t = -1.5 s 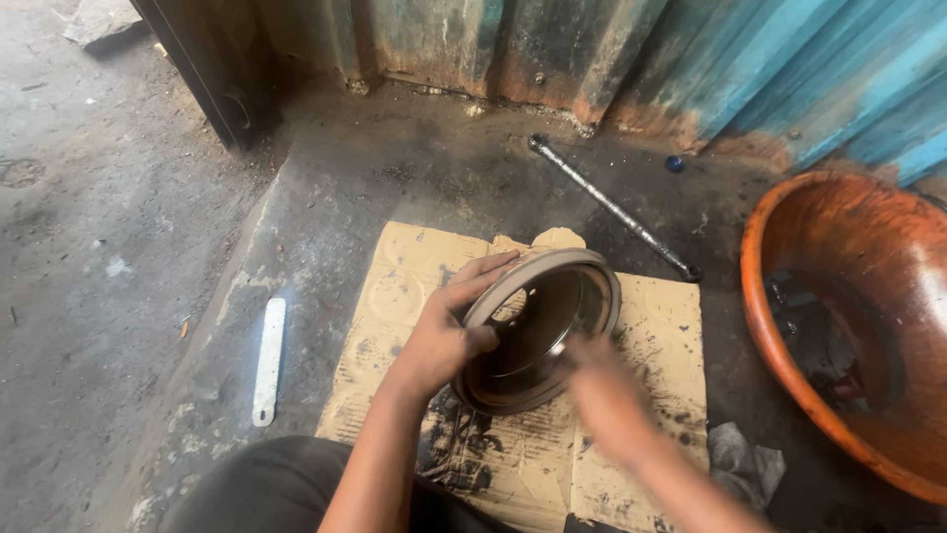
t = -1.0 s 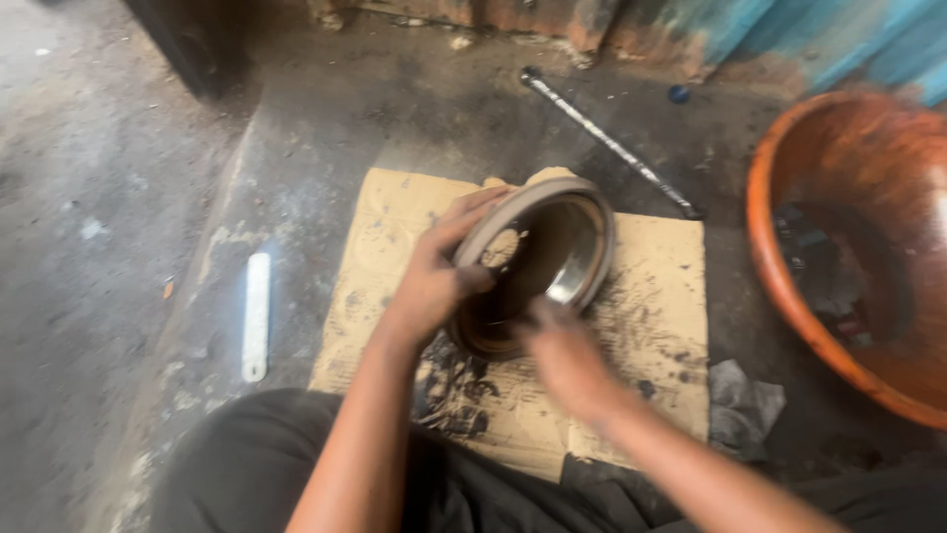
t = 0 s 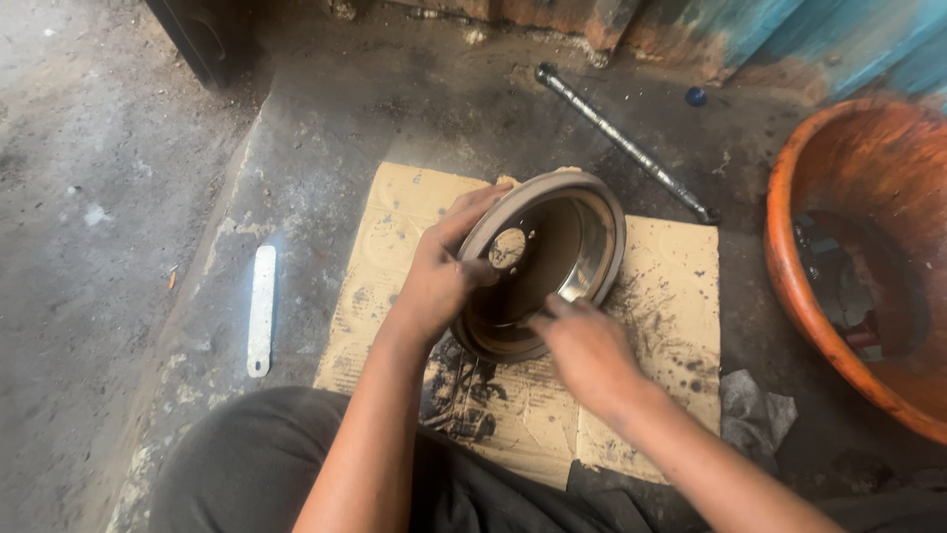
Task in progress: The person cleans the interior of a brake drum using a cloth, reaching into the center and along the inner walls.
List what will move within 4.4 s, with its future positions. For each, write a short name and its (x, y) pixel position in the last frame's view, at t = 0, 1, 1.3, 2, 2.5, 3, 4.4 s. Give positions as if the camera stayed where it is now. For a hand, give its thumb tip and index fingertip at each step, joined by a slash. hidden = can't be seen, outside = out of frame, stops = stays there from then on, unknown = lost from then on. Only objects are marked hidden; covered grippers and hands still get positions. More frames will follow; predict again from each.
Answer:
grey cloth rag: (755, 415) (755, 415) (755, 415) (739, 422) (753, 374) (940, 370) (575, 230)
left hand: (483, 281)/(512, 201) (485, 287)/(517, 208) (488, 289)/(514, 204) (475, 276)/(502, 204) (480, 275)/(499, 202) (485, 276)/(507, 200) (509, 289)/(529, 205)
right hand: (568, 334)/(537, 305) (608, 238)/(607, 254) (505, 306)/(509, 300) (716, 397)/(728, 359) (774, 358)/(785, 334) (915, 273)/outside (565, 241)/(574, 214)

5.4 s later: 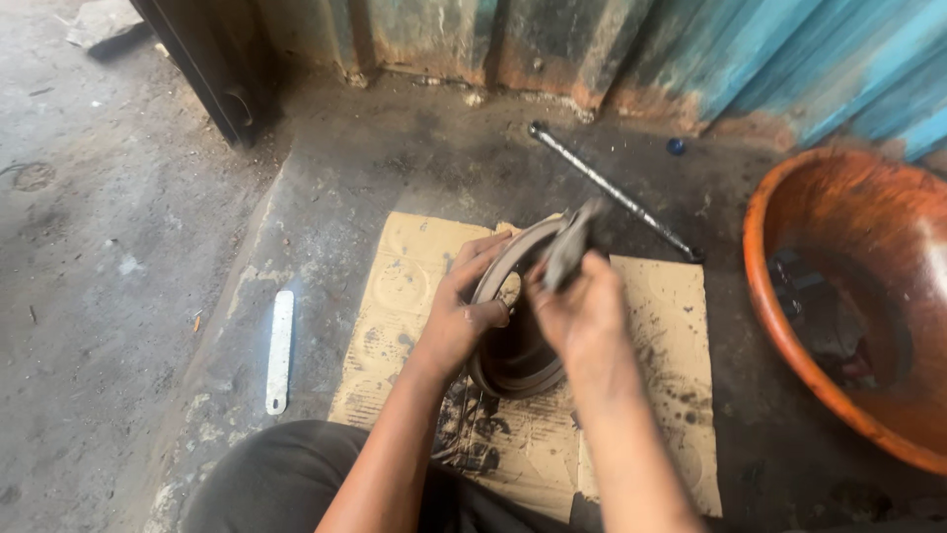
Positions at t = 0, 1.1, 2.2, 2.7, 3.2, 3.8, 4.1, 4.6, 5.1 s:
metal brake drum: (518, 308) (522, 306) (528, 303) (522, 307) (524, 304) (538, 296) (514, 307) (525, 304) (524, 305)
grey cloth rag: (570, 249) (583, 283) (505, 372) (680, 275) (620, 335) (476, 325) (527, 289) (547, 320) (656, 359)
left hand: (495, 322)/(513, 249) (489, 322)/(496, 245) (486, 319)/(502, 252) (475, 314)/(491, 247) (480, 280)/(490, 246) (452, 246)/(492, 253) (467, 249)/(493, 247) (457, 249)/(485, 240) (474, 267)/(443, 216)
right hand: (578, 252)/(564, 240) (554, 353)/(564, 353) (529, 371)/(520, 357) (715, 266)/(727, 252) (577, 384)/(553, 347) (503, 257)/(506, 256) (560, 214)/(563, 214) (591, 373)/(567, 341) (749, 352)/(741, 337)

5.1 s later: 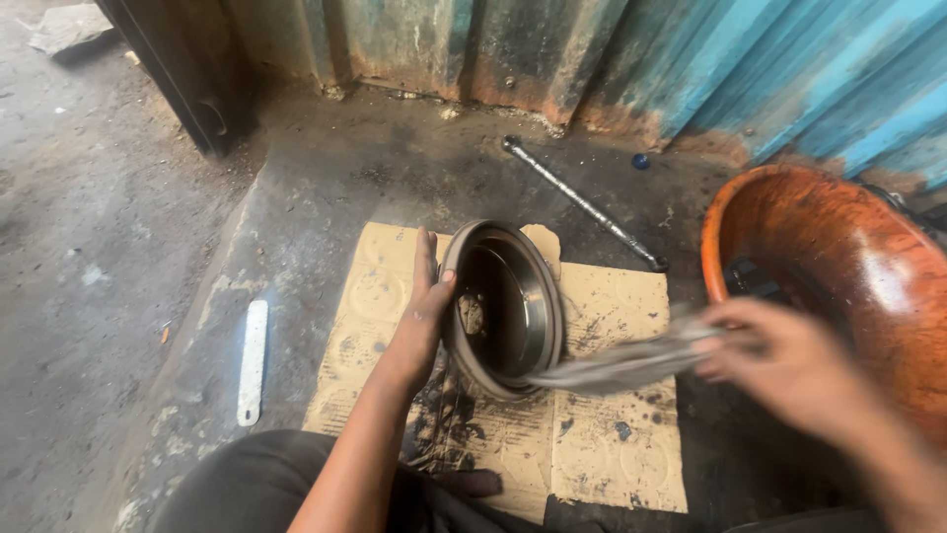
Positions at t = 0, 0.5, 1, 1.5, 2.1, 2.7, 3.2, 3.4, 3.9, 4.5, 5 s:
grey cloth rag: (629, 363) (726, 330) (706, 327) (661, 345) stops
reddish-brown sandpaper piece: (468, 483) (468, 483) (468, 483) hidden hidden (515, 321) (522, 318) (482, 370) hidden hidden (514, 322)
left hand: (451, 273)/(423, 226) (447, 281)/(416, 247) (425, 312)/(429, 264) (452, 318)/(467, 262) (453, 311)/(463, 258) (454, 310)/(462, 258) (452, 309)/(459, 258) (452, 308)/(458, 256) (452, 305)/(457, 258) (448, 303)/(457, 253) (455, 307)/(458, 259)
right hand: (710, 351)/(703, 338) (773, 308)/(775, 297) (749, 324)/(773, 300) (464, 490)/(454, 456) (514, 359)/(524, 325) (535, 352)/(522, 315) (524, 347)/(523, 331) (496, 368)/(494, 363) (519, 353)/(515, 355) (512, 347)/(505, 350) (513, 333)/(511, 316)

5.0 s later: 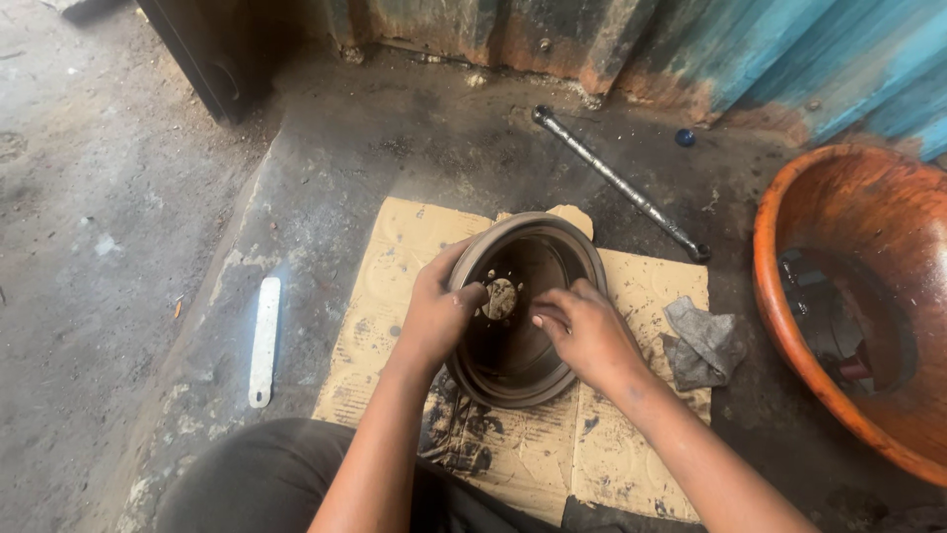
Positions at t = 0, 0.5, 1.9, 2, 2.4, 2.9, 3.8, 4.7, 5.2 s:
reddish-brown sandpaper piece: (545, 312) hidden hidden hidden hidden hidden (517, 339) hidden hidden
right hand: (542, 323)/(539, 303) (544, 357)/(526, 329) (547, 336)/(551, 313) (535, 356)/(541, 337) (536, 358)/(540, 362) (541, 332)/(554, 332) (541, 341)/(525, 332) (529, 360)/(510, 357) (544, 354)/(521, 338)

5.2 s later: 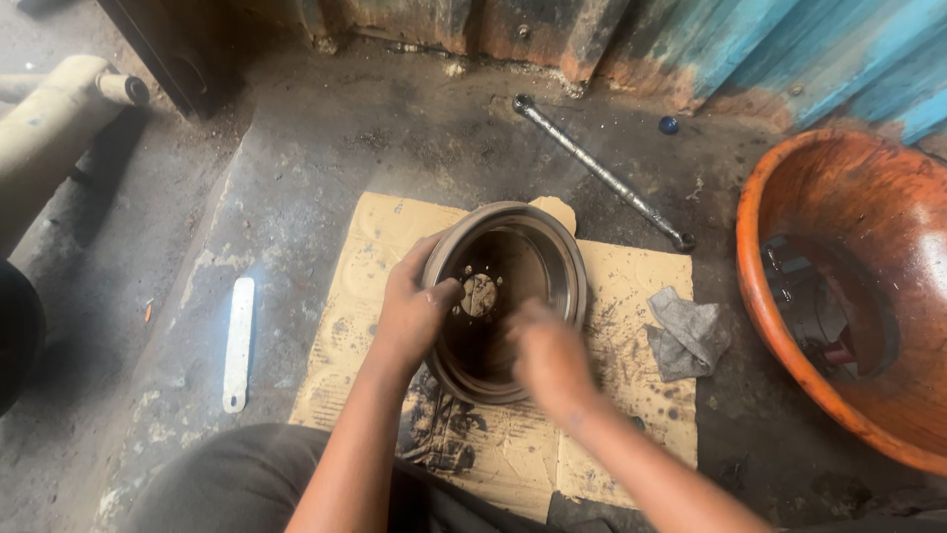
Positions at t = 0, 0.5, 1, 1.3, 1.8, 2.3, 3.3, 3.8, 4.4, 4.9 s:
right hand: (526, 351)/(502, 335) (541, 335)/(526, 312) (537, 376)/(500, 344) (530, 378)/(501, 344) (521, 356)/(501, 348) (531, 361)/(506, 331) (503, 339)/(492, 328) (533, 333)/(524, 317) (521, 359)/(504, 332) (519, 347)/(501, 338)

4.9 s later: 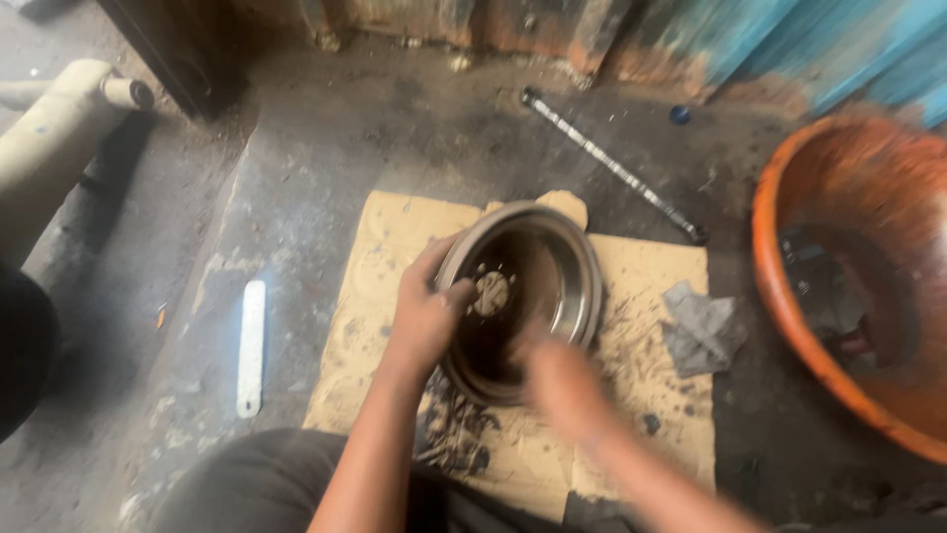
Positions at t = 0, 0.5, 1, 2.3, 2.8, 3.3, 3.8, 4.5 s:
reddish-brown sandpaper piece: hidden hidden (503, 370) hidden hidden hidden hidden (497, 315)
left hand: (467, 291)/(468, 242) (462, 293)/(470, 243) (464, 293)/(472, 242) (469, 281)/(474, 231) (466, 283)/(471, 234) (463, 285)/(473, 237) (458, 284)/(467, 235) (445, 306)/(471, 251)
right hand: (535, 340)/(517, 331) (554, 344)/(534, 323) (544, 367)/(514, 341) (529, 366)/(508, 338) (545, 336)/(520, 322) (530, 342)/(517, 325) (512, 359)/(500, 327) (530, 315)/(517, 308)

